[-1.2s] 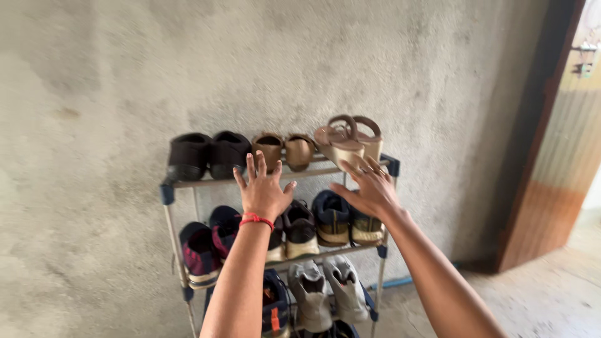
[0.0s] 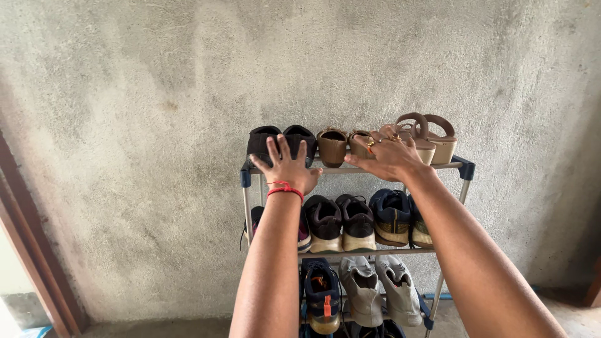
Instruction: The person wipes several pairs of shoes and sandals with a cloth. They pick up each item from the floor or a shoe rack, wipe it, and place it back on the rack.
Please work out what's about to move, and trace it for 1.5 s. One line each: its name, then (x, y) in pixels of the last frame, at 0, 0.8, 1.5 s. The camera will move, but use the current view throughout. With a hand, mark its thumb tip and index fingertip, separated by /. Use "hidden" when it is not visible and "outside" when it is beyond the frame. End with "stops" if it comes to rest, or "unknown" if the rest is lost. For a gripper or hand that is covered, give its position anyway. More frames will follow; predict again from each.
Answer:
left hand: (319, 170)/(301, 140) (337, 190)/(322, 164) (342, 189)/(313, 158)
right hand: (347, 160)/(355, 137) (376, 189)/(386, 157) (374, 186)/(384, 154)

